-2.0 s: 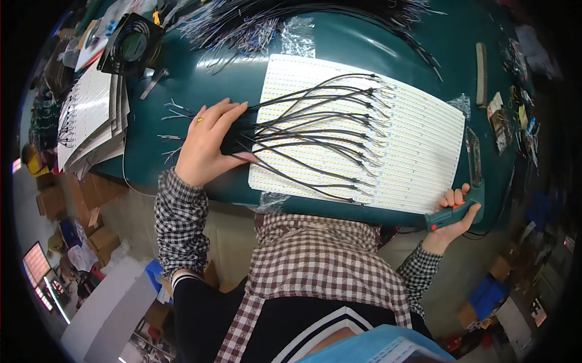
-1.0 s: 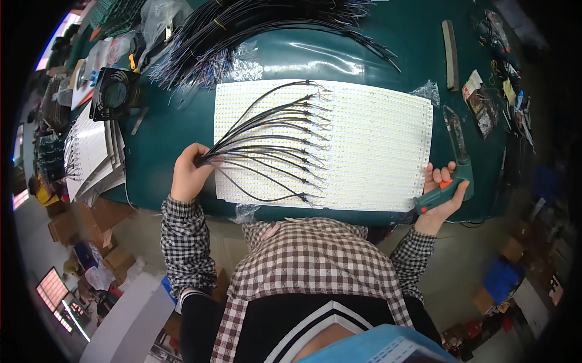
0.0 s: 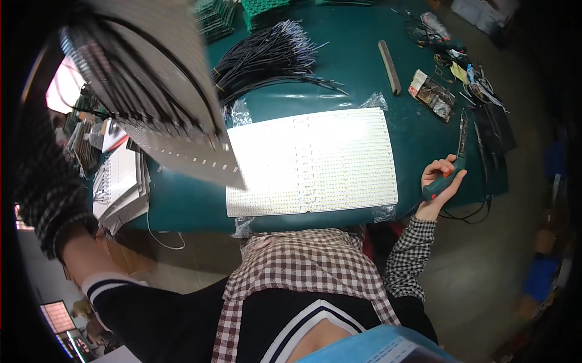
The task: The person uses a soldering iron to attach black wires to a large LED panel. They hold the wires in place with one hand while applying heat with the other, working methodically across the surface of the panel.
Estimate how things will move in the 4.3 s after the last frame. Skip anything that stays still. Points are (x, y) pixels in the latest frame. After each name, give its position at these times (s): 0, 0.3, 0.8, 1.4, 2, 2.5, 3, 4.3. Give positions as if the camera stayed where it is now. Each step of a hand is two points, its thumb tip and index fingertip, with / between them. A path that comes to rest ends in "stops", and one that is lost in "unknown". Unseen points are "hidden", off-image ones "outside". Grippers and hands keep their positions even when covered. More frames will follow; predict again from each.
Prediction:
green soldering gun: (457, 163) (467, 177) (461, 171) (452, 164) (469, 159) hidden (409, 139) (402, 143)
white LED panel: (159, 95) (325, 137) (291, 158) (311, 174) (305, 169) stops
small bunch of black wires: (132, 77) (354, 122) (262, 147) (267, 189) (258, 181) (268, 184) (265, 186) (273, 194)
left hand: (106, 26)/outside (381, 70)/(396, 82) (218, 143)/(229, 132) (222, 200)/(227, 184) (259, 146)/(258, 129) (281, 142)/(282, 132) (265, 140)/(269, 133) (300, 134)/(297, 135)
right hand: (465, 171)/(453, 156) (474, 183)/(463, 168) (469, 181)/(455, 168) (457, 169)/(438, 164) (478, 166)/(456, 157) unknown

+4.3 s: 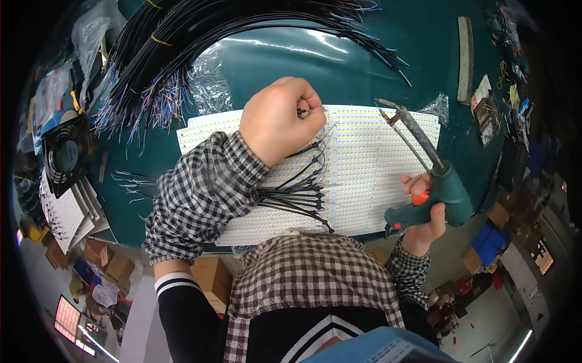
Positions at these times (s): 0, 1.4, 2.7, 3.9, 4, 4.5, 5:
green soldering gun: (444, 180) (409, 188) (411, 196) (424, 197) (424, 196) (418, 201) (407, 203)
small bunch of black wires: (273, 192) (276, 200) (276, 204) stops
left hand: (315, 110)/(310, 108) (317, 116)/(312, 114) (319, 122)/(311, 119) (319, 132)/(316, 128) (316, 130)/(313, 126) (318, 132)/(317, 129) (318, 132)/(317, 129)
right hand: (442, 210)/(423, 170) (382, 216)/(393, 189) (379, 221)/(392, 195) (406, 223)/(403, 185) (406, 223)/(403, 185) (400, 227)/(399, 188) (390, 228)/(385, 204)

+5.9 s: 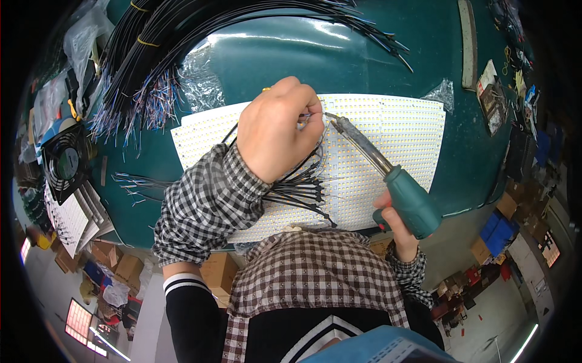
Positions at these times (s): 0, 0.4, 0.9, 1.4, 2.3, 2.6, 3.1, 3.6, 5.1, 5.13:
green soldering gun: (401, 184) (410, 184) (433, 171) (446, 165) (453, 168) (455, 169) (441, 191) (417, 198) (408, 198) (410, 198)
small bunch of black wires: (276, 192) (276, 192) (266, 185) (274, 190) (295, 188) (289, 185) (280, 193) (284, 194) stops
left hand: (313, 115)/(310, 112) (316, 114)/(311, 112) (315, 153)/(310, 137) (307, 131)/(306, 126) (329, 130)/(324, 123) (326, 124)/(323, 117) (316, 126)/(312, 122) stops
right hand: (372, 211)/(384, 185) (380, 209)/(390, 186) (425, 196)/(411, 162) (448, 189)/(423, 155) (455, 194)/(435, 163) (455, 191)/(434, 161) (430, 216)/(417, 181) (397, 228)/(394, 195) (377, 224)/(389, 194) (382, 224)/(389, 198)

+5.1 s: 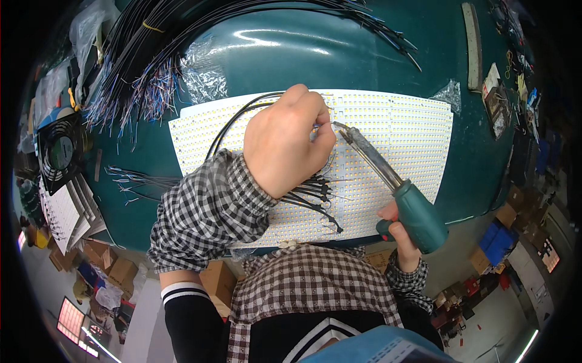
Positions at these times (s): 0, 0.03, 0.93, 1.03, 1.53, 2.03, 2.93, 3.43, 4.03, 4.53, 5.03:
green soldering gun: (411, 199) (413, 199) (444, 190) (445, 191) (446, 192) (444, 196) (439, 199) (434, 204) (417, 209) (413, 208) (409, 207)
small bunch of black wires: (286, 193) (286, 193) (227, 180) (228, 181) (229, 176) (281, 190) (283, 189) (287, 192) (293, 194) stops
left hand: (323, 125)/(317, 122) (322, 125)/(317, 121) (313, 168)/(306, 160) (312, 164)/(305, 157) (320, 150)/(326, 137) (320, 140)/(318, 133) (324, 136)/(319, 129) (319, 134)/(317, 130) stops
right hand: (379, 226)/(392, 196) (384, 226)/(392, 200) (436, 219)/(424, 180) (436, 220)/(424, 181) (437, 221)/(425, 182) (433, 224)/(422, 184) (428, 228)/(413, 192) (421, 232)/(408, 198) (395, 236)/(394, 213) (383, 235)/(394, 206) (377, 233)/(390, 204)

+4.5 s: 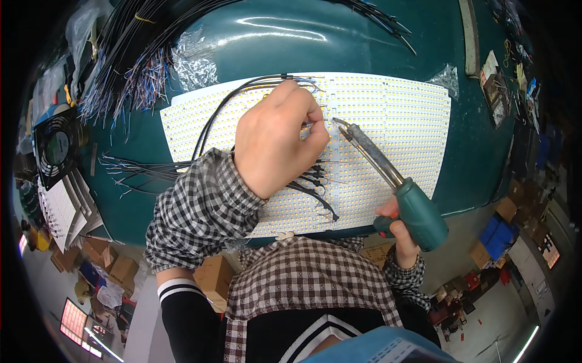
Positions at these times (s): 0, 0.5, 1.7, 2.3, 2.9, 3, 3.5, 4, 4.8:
green soldering gun: (412, 197) (407, 196) (421, 195) (431, 195) (434, 193) (434, 193) (433, 194) (435, 197) (419, 202)
small bunch of black wires: (286, 181) (286, 183) (291, 184) (218, 173) (217, 170) (217, 168) (220, 166) (223, 164) (225, 159)
left hand: (313, 121)/(309, 118) (311, 121)/(309, 117) (312, 124)/(308, 118) (302, 164)/(298, 155) (300, 147)/(305, 137) (305, 142)/(309, 130) (316, 143)/(312, 129) (315, 133)/(311, 128) (315, 129)/(311, 127)
right hand: (381, 225)/(391, 194) (374, 223)/(387, 193) (399, 226)/(392, 197) (416, 222)/(407, 182) (418, 221)/(411, 181) (419, 221)/(411, 181) (417, 223)/(410, 182) (419, 226)/(410, 187) (396, 231)/(393, 203)

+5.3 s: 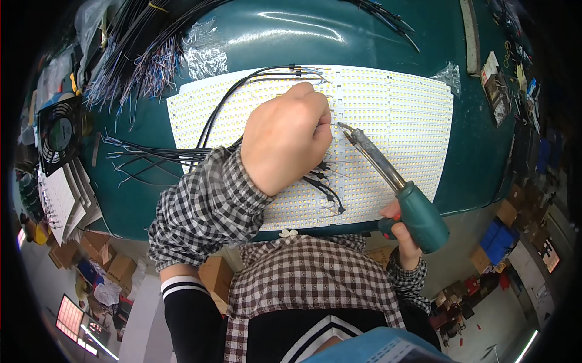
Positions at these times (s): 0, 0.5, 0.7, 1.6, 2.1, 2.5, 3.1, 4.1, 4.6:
green soldering gun: (414, 200) (410, 198) (409, 198) (431, 195) (432, 195) (433, 195) (429, 197) (411, 202) (407, 199)
small bunch of black wires: (229, 149) hidden hidden (234, 163) (227, 158) (229, 155) (234, 154) (235, 150) (236, 149)
right hand: (382, 227)/(393, 197) (379, 224)/(387, 202) (378, 226)/(387, 202) (413, 223)/(409, 183) (416, 222)/(413, 184) (416, 221)/(412, 184) (409, 224)/(407, 186) (381, 228)/(386, 203) (377, 225)/(385, 200)

